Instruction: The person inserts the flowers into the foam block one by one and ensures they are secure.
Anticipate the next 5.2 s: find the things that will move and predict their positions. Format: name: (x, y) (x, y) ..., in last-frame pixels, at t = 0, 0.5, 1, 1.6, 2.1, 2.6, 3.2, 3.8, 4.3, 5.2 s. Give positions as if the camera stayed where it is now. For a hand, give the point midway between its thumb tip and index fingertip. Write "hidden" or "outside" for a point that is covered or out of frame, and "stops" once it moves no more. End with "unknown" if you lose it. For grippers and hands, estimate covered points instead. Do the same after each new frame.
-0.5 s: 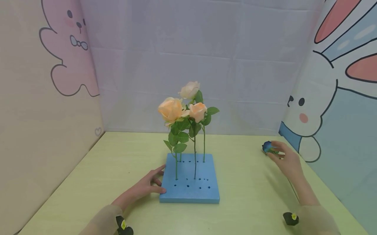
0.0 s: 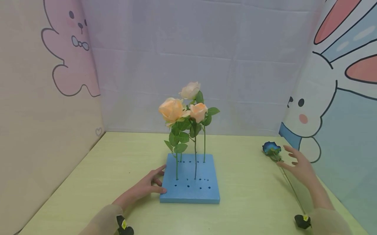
blue artificial rose: (277, 160) (277, 160) (277, 160) (277, 160) (277, 160) (277, 160) (274, 158) (269, 141) (258, 126) (230, 120)
right hand: (279, 154) (282, 164) (282, 171) (283, 172) (282, 172) (281, 173) (282, 175) (270, 161) (254, 147) (223, 143)

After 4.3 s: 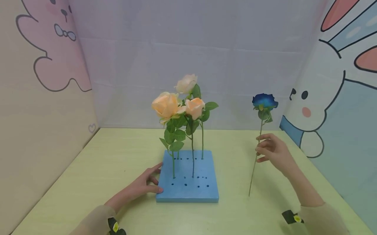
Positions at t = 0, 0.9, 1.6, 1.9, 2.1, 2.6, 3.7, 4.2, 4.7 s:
blue artificial rose: (262, 125) (230, 120) (216, 123) (213, 124) (210, 124) (209, 127) (208, 132) (210, 132) (211, 132)
right hand: (255, 144) (222, 141) (209, 142) (207, 143) (205, 143) (204, 146) (204, 151) stops

